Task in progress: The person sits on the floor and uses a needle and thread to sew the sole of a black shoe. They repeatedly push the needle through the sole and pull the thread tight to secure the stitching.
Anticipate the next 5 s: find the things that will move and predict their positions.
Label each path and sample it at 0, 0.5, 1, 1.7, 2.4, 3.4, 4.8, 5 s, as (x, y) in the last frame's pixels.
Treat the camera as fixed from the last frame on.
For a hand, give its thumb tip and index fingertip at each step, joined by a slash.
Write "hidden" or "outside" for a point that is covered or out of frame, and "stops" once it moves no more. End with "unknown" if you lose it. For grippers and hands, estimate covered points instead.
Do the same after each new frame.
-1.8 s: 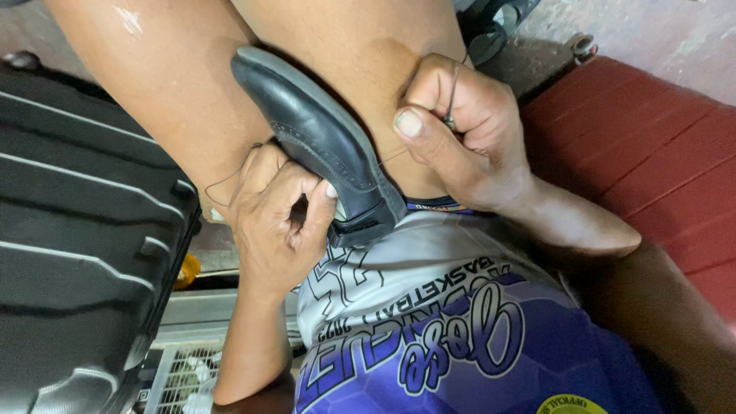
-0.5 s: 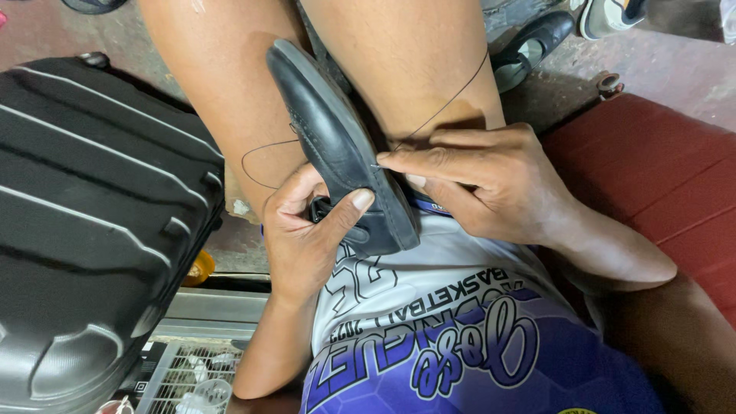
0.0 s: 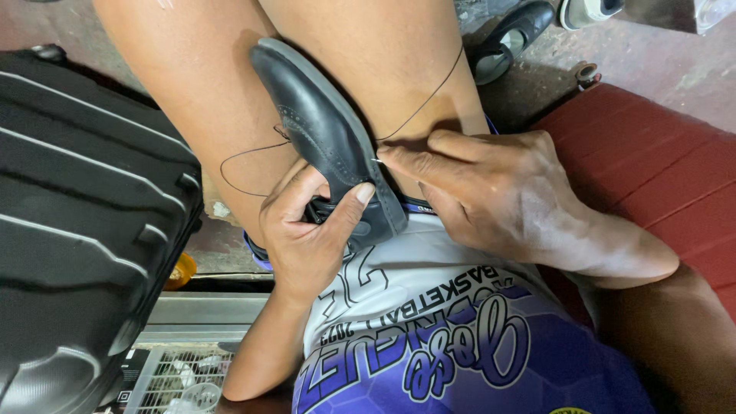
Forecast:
black leather strap shoe: (331, 140) (337, 136) (349, 129) (347, 131) (338, 134) (335, 130) (319, 122) (298, 113)
brass-handled stitching awl: (382, 161) (379, 155) (444, 153) (454, 151) (409, 156) (426, 121) (434, 169) (457, 174)
black sewing thread: (230, 161) (230, 161) (253, 170) (279, 180) (239, 184) (229, 193) (318, 150) (242, 182)
left hand: (368, 188)/(354, 168) (372, 182)/(354, 164) (184, 208)/(192, 207) (215, 235)/(238, 242) (342, 165)/(346, 168) (336, 163)/(333, 171) (308, 163)/(278, 89) (355, 183)/(324, 107)
right hand: (425, 174)/(388, 147) (412, 168)/(386, 144) (424, 159)/(413, 149) (428, 157)/(409, 138) (403, 161)/(399, 150) (456, 114)/(523, 89) (404, 188)/(391, 137) (416, 182)/(421, 172)

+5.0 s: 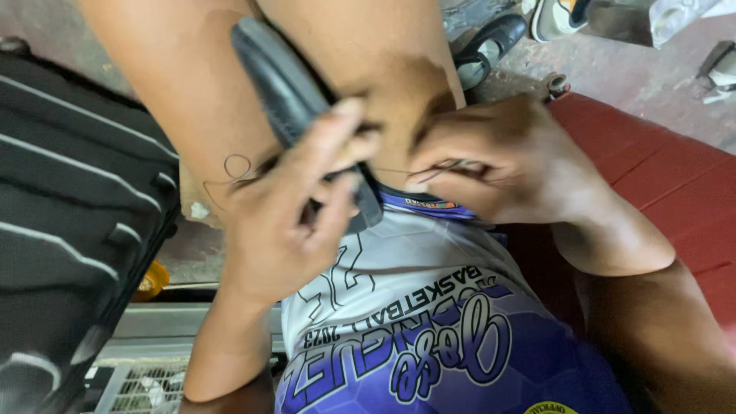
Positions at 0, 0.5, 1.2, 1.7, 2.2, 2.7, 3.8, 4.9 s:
black leather strap shoe: (293, 103) (295, 98) (330, 133) (300, 152) (330, 138) (325, 134) (332, 129) (339, 132)
brass-handled stitching awl: (451, 168) (427, 169) (397, 170) (393, 176) (414, 173) (404, 165) (394, 140) hidden
black sewing thread: (236, 173) (390, 122) (357, 178) (355, 165) (396, 163) (246, 163) (297, 172) (207, 161)
left hand: (350, 176)/(321, 96) (385, 195)/(327, 99) (382, 181)/(313, 82) (292, 184)/(279, 176) (307, 192)/(261, 220) (108, 146)/(107, 192) (266, 167)/(271, 184) (341, 180)/(313, 187)
right hand: (410, 176)/(415, 166) outside/(562, 2) (401, 157)/(384, 115) (351, 217)/(356, 131) (351, 209)/(372, 119) (345, 187)/(369, 111) (377, 192)/(399, 132) (414, 97)/(428, 118)

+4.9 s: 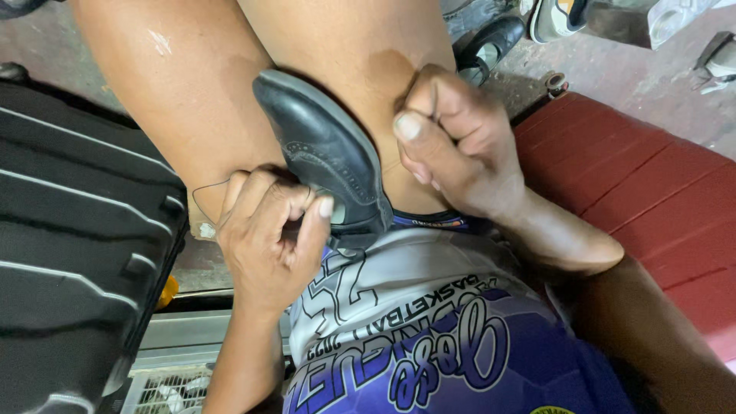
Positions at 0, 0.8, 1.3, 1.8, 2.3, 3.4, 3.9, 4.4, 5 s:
black leather strap shoe: (331, 155) (329, 170) (327, 165) (331, 159) (334, 156) (340, 162) (351, 174) (341, 158) (344, 162)
brass-handled stitching awl: hidden (420, 185) (419, 185) (376, 169) hidden (437, 149) (410, 175) (389, 162) (431, 146)
black sewing thread: (205, 190) (217, 185) (217, 185) (217, 185) (217, 185) (285, 206) (221, 210) (211, 193) (217, 203)
left hand: (336, 201)/(308, 210) (339, 207)/(336, 177) (346, 204)/(342, 180) (358, 196)/(337, 196) (363, 191)/(350, 170) (220, 229)/(241, 215) (336, 197)/(345, 174) (334, 181)/(344, 176) (336, 188)/(334, 189)
right hand: (402, 123)/(417, 141) (404, 182)/(380, 166) (401, 183)/(370, 166) (420, 184)/(387, 158) (374, 165)/(388, 161) (405, 162)/(405, 152) (398, 185)/(401, 172) (392, 168)/(407, 157) (407, 166)/(471, 136)

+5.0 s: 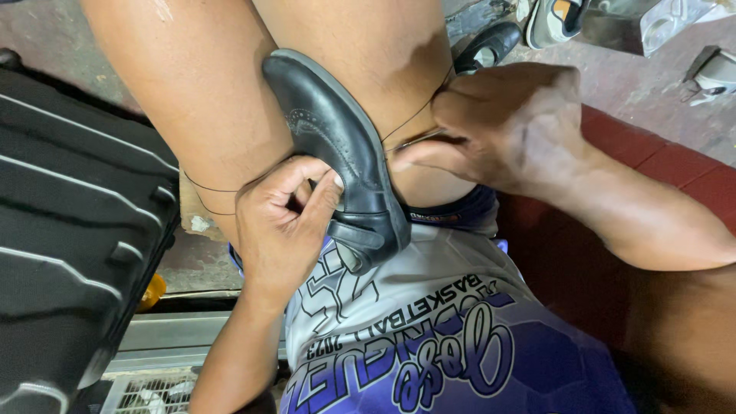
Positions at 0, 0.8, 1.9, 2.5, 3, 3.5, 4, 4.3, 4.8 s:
black leather strap shoe: (345, 152) (323, 114) (293, 104) (307, 102) (337, 154) (336, 153) (332, 151) (331, 152) (322, 141)
brass-handled stitching awl: (435, 137) (432, 156) hidden (389, 181) (420, 169) (409, 163) (446, 180) (399, 174) (378, 174)
black sewing thread: (213, 190) (371, 153) (389, 133) (225, 183) (391, 160) (258, 187) (195, 156) (199, 158) (192, 164)
left hand: (336, 179)/(334, 179) (358, 158)/(354, 148) (403, 196)/(331, 83) (389, 184)/(339, 110) (313, 188)/(289, 205) (174, 187)/(159, 223) (323, 182)/(278, 210) (286, 185)/(271, 230) (331, 186)/(303, 195)
right hand: (410, 157)/(475, 128) (412, 193)/(419, 134) (553, 70)/(560, 62) (406, 156)/(388, 120) (374, 216)/(378, 125) (356, 192)/(360, 104) (417, 222)/(400, 108) (375, 202)/(389, 170) (342, 205)/(358, 187)

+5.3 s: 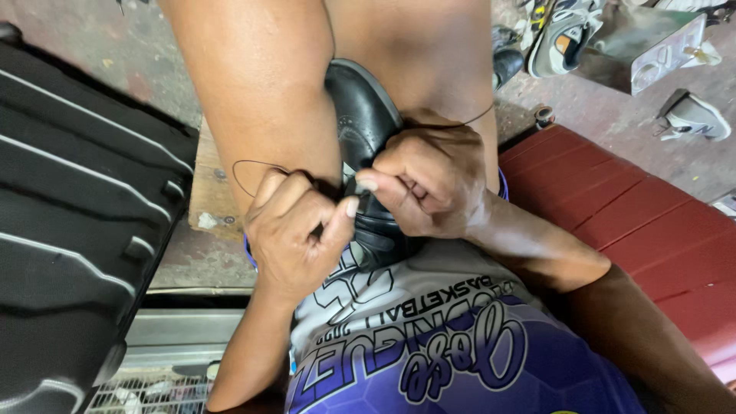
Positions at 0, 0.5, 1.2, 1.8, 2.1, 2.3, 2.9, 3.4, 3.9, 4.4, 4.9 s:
black leather strap shoe: (365, 132) (372, 154) (368, 156) (374, 144) (373, 143) (374, 139) (383, 158) (389, 143) (385, 161) (383, 160) (380, 150)
brass-handled stitching awl: (412, 187) (434, 183) (458, 178) (426, 155) (414, 150) (429, 153) (470, 161) (481, 145) (458, 163) (434, 165) (434, 155)
black sewing thread: (247, 163) (271, 158) (271, 158) (271, 158) (271, 158) (271, 158) (277, 172) (327, 194) (364, 199) (420, 154) (427, 153)
left hand: (356, 193)/(334, 214) (390, 193)/(380, 181) (379, 198)/(377, 167) (391, 193)/(384, 152) (391, 190)/(383, 144) (391, 184)/(383, 149) (175, 173)/(154, 172) (260, 230)/(267, 222) (363, 181)/(376, 166) (375, 181)/(386, 170) (370, 171)/(381, 163)
right hand: (361, 171)/(385, 174) (563, 103)/(541, 84) (449, 171)/(425, 153) (465, 174)/(437, 147) (451, 158)/(425, 146) (429, 161)/(429, 155) (448, 165)/(448, 154) (455, 151)/(452, 137) (450, 173)/(447, 157) (442, 174)/(440, 160) (459, 169)/(456, 153)

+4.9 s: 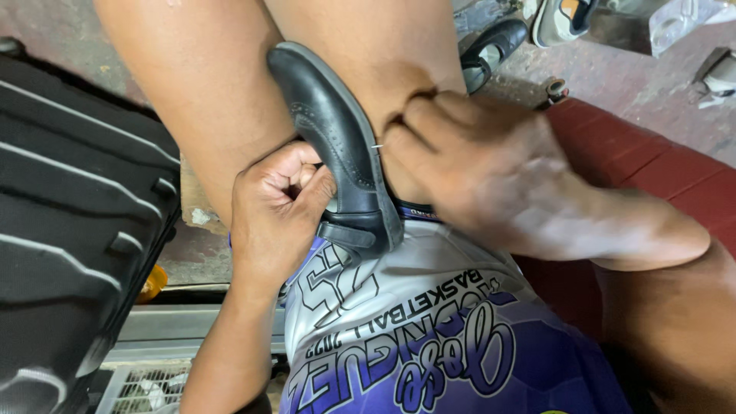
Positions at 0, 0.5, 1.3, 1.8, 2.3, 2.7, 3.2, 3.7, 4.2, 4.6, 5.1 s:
black leather strap shoe: (343, 147) (344, 151) (320, 94) (316, 92) (316, 96) (306, 94) (345, 143) (336, 156) (337, 148) (329, 148) (333, 142)
brass-handled stitching awl: (383, 146) (437, 132) (435, 149) (408, 179) (499, 129) (486, 135) (470, 141) (454, 148) (418, 153) (405, 157) (406, 148)
black sewing thread: (391, 146) (398, 143) (403, 152) (391, 163) (409, 161) (406, 117) (411, 124) (396, 145) (297, 178) (379, 155) (204, 139)
left hand: (335, 169)/(346, 161) (334, 177)/(336, 175) (389, 147)/(382, 144) (377, 170)/(367, 113) (407, 176)/(388, 78) (415, 193)/(362, 62) (412, 177)/(336, 60) (304, 188)/(301, 169) (254, 186)/(263, 196) (276, 193)/(232, 225) (301, 182)/(267, 163)
right hand: (411, 159)/(405, 142) (422, 155)/(477, 116) (414, 187)/(439, 139) (421, 188)/(426, 177) (448, 167)/(447, 152) (506, 55)/(528, 37) (500, 104)/(500, 68) (426, 165)/(418, 100) (355, 185)/(375, 97) (342, 179)/(354, 102) (354, 189)/(369, 85)

